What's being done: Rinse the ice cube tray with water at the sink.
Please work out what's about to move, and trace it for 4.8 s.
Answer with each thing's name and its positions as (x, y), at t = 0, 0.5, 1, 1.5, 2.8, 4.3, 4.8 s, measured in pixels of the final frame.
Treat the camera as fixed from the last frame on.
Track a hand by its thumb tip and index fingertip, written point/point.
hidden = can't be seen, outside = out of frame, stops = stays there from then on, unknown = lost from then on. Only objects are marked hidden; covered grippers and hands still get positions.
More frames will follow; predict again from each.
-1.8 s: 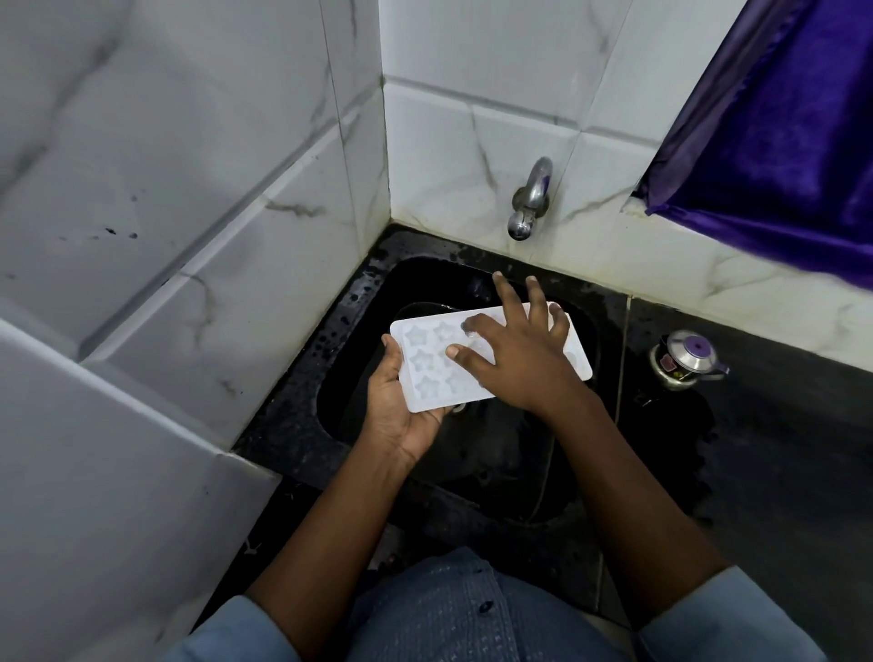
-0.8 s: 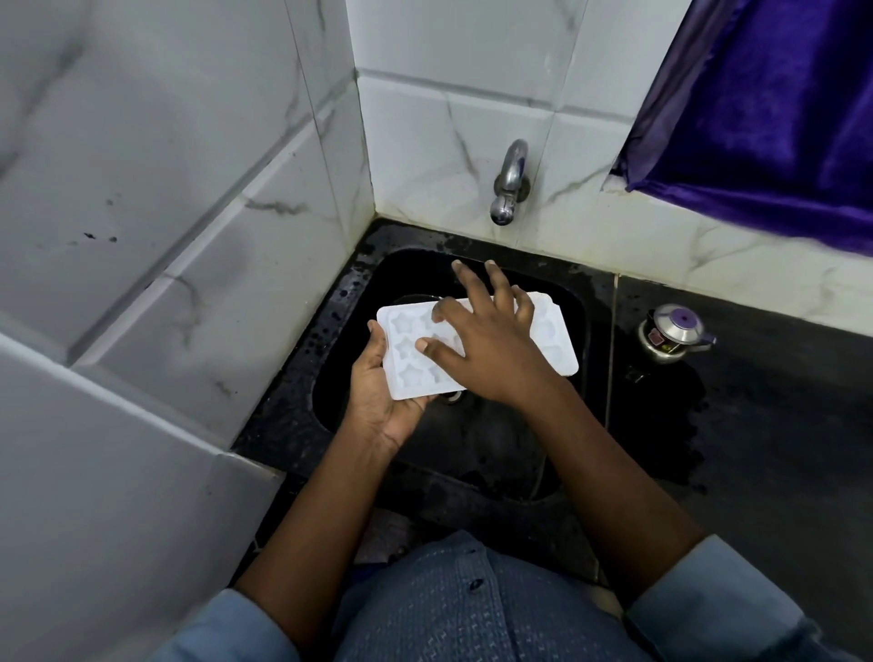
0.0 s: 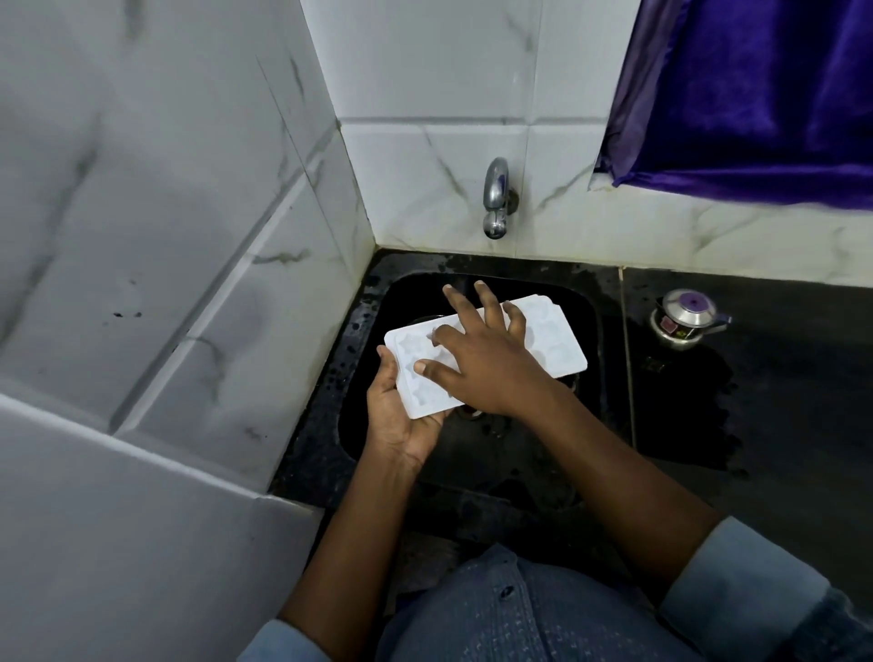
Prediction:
left hand: (390, 342)/(438, 338) (392, 338)/(440, 334) (400, 335)/(446, 331) (416, 344)/(453, 340) (395, 338)/(451, 338) (381, 341)/(440, 337) (384, 345)/(440, 341)
right hand: (418, 360)/(433, 343) (407, 361)/(417, 339) (402, 360)/(413, 342) (408, 348)/(422, 351) (411, 375)/(427, 374) (423, 377)/(438, 364) (436, 362)/(459, 353)

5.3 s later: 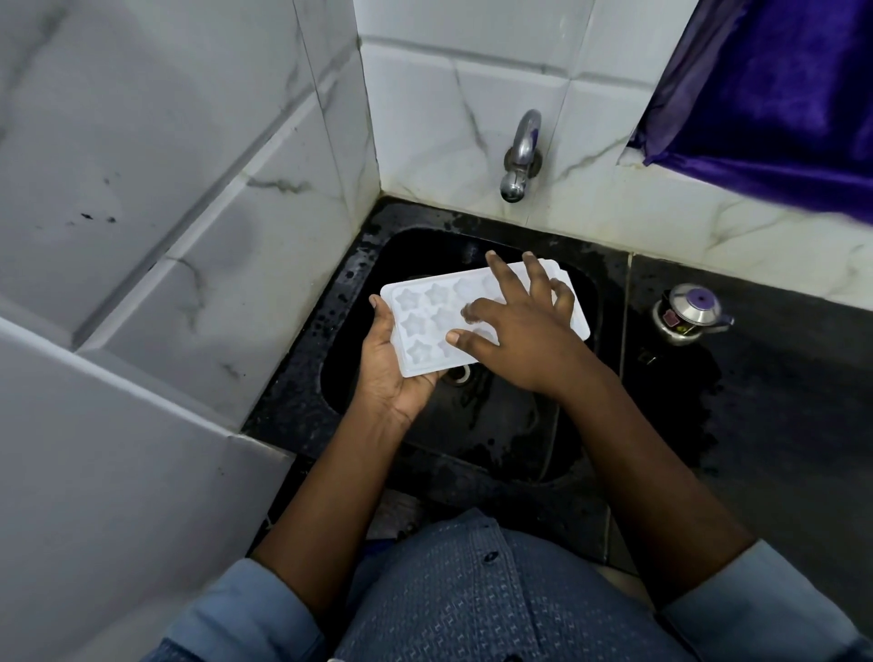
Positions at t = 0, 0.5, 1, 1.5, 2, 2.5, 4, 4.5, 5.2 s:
right hand: (451, 329)/(464, 322) (450, 332)/(462, 325) (475, 320)/(488, 316) (474, 324)/(486, 317) (476, 329)/(484, 322) (496, 321)/(507, 316) (520, 316)/(535, 314) (522, 317)/(537, 318) (524, 318)/(535, 303)

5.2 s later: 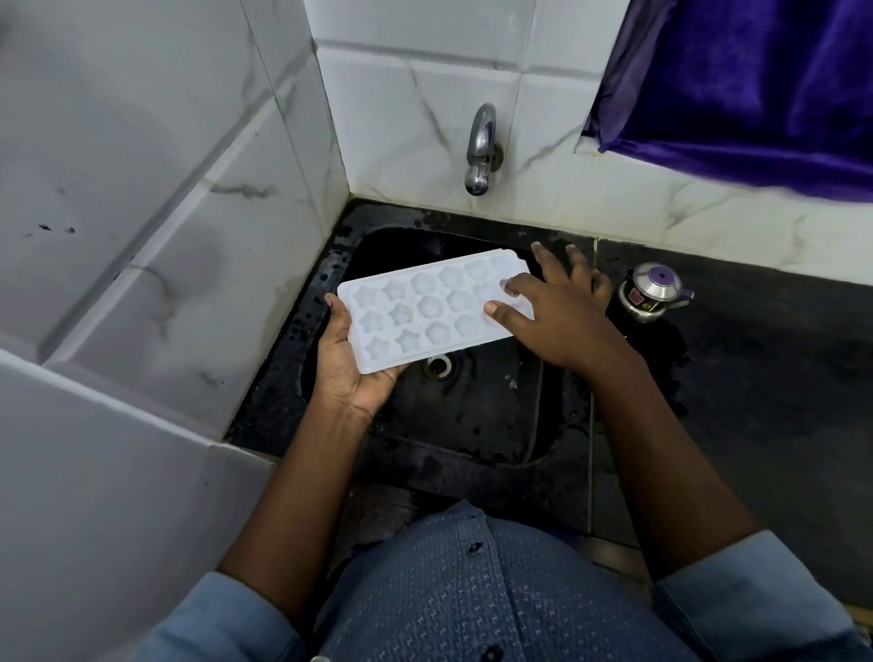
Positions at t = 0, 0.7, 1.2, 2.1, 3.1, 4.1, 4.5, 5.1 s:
right hand: (492, 302)/(503, 289) (497, 331)/(511, 308) (499, 333)/(510, 318) (503, 338)/(522, 308) (475, 324)/(487, 330) (456, 344)/(464, 334) (455, 343)/(465, 336) (443, 355)/(453, 339)

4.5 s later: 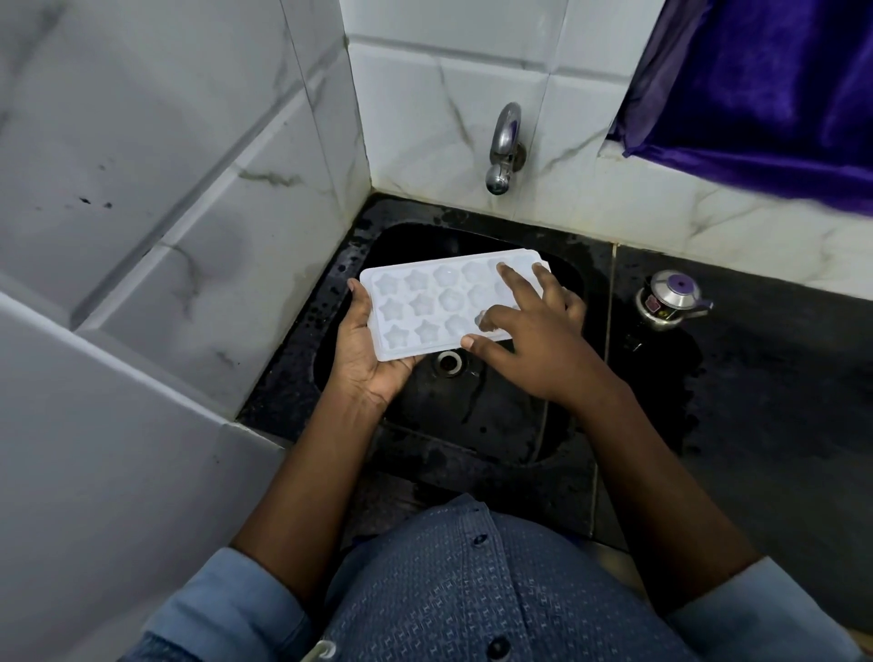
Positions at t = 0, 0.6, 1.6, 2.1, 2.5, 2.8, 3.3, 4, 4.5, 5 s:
white ice cube tray: (461, 302) (469, 301) (474, 305) (478, 305) (482, 305) (484, 305) (485, 309) (489, 313) (485, 309) (477, 303)
left hand: (364, 279)/(419, 280) (367, 279)/(425, 277) (374, 279)/(431, 281) (377, 282)/(433, 287) (378, 279)/(439, 285) (380, 277)/(441, 284) (385, 281)/(440, 290) (389, 284)/(452, 293) (382, 284)/(444, 293) (383, 284)/(418, 280)
right hand: (467, 336)/(476, 330) (453, 346)/(465, 332) (447, 344)/(458, 334) (448, 343)/(467, 333) (435, 358)/(442, 338) (430, 358)/(442, 339) (427, 353)/(447, 341) (404, 366)/(417, 354) (405, 361)/(416, 350) (378, 343)/(391, 276)

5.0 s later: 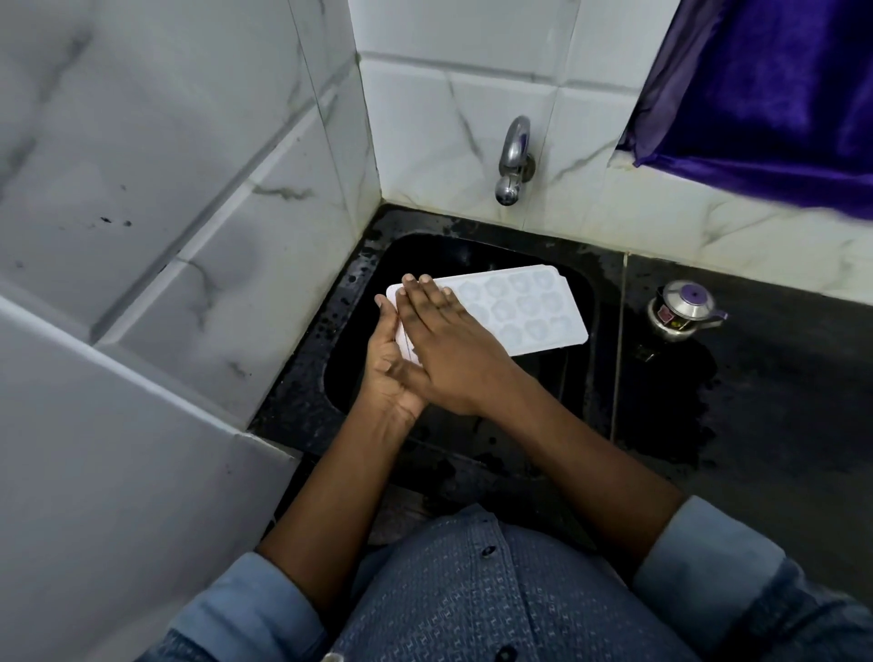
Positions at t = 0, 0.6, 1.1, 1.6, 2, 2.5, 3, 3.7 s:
white ice cube tray: (487, 315) (471, 310) (470, 300) (479, 275) (492, 261) (497, 219) (510, 199) (499, 203)
left hand: (394, 297)/(428, 293) (371, 285)/(424, 286) (380, 273)/(421, 277) (396, 249)/(420, 256) (410, 237)/(418, 235) (409, 211)/(413, 189) (391, 204)/(405, 173) (395, 195)/(410, 177)
right hand: (388, 355)/(401, 289) (485, 318)/(500, 264) (541, 266)/(547, 290) (562, 271)/(551, 259) (580, 262)/(577, 247) (597, 232)/(600, 213) (613, 227)/(618, 210) (602, 221)/(606, 205)

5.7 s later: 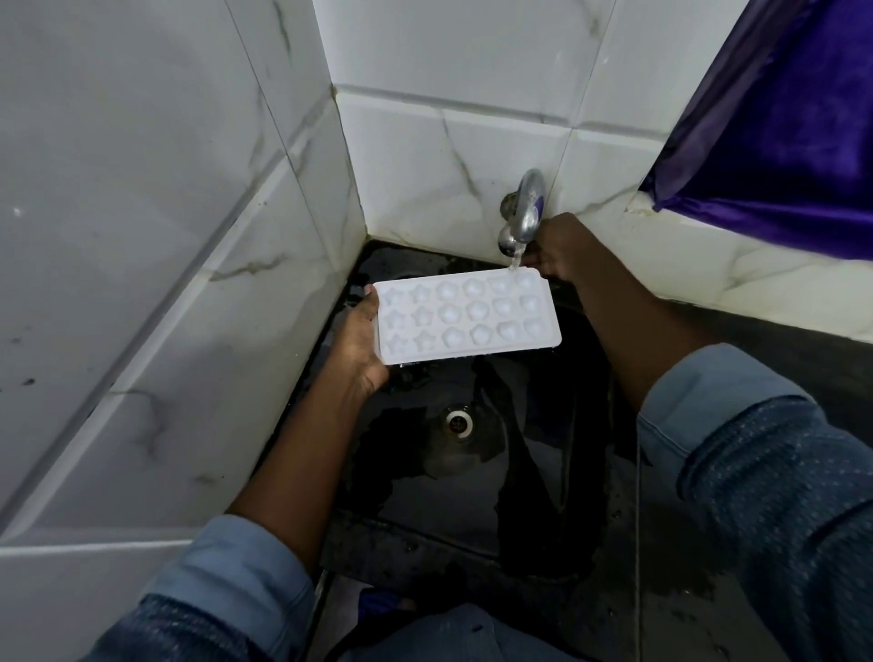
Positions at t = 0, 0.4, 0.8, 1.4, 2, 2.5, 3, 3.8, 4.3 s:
white ice cube tray: (465, 315) (477, 317) (520, 313) (548, 301) (457, 291) (442, 325) (507, 319) (459, 313) (449, 328)
left hand: (375, 288)/(414, 299) (388, 283)/(426, 297) (442, 293)/(467, 299) (470, 273)/(489, 285) (379, 270)/(399, 275) (366, 306)/(386, 311) (430, 304)/(445, 306) (373, 293)/(417, 298) (361, 315)/(401, 319)
right hand: (518, 234)/(515, 243) (552, 296)/(537, 308) (596, 301)/(580, 305) (622, 292)/(611, 295) (532, 279)/(522, 280) (517, 318)/(504, 317) (582, 309)/(574, 309) (526, 242)/(531, 269) (518, 235)/(505, 246)

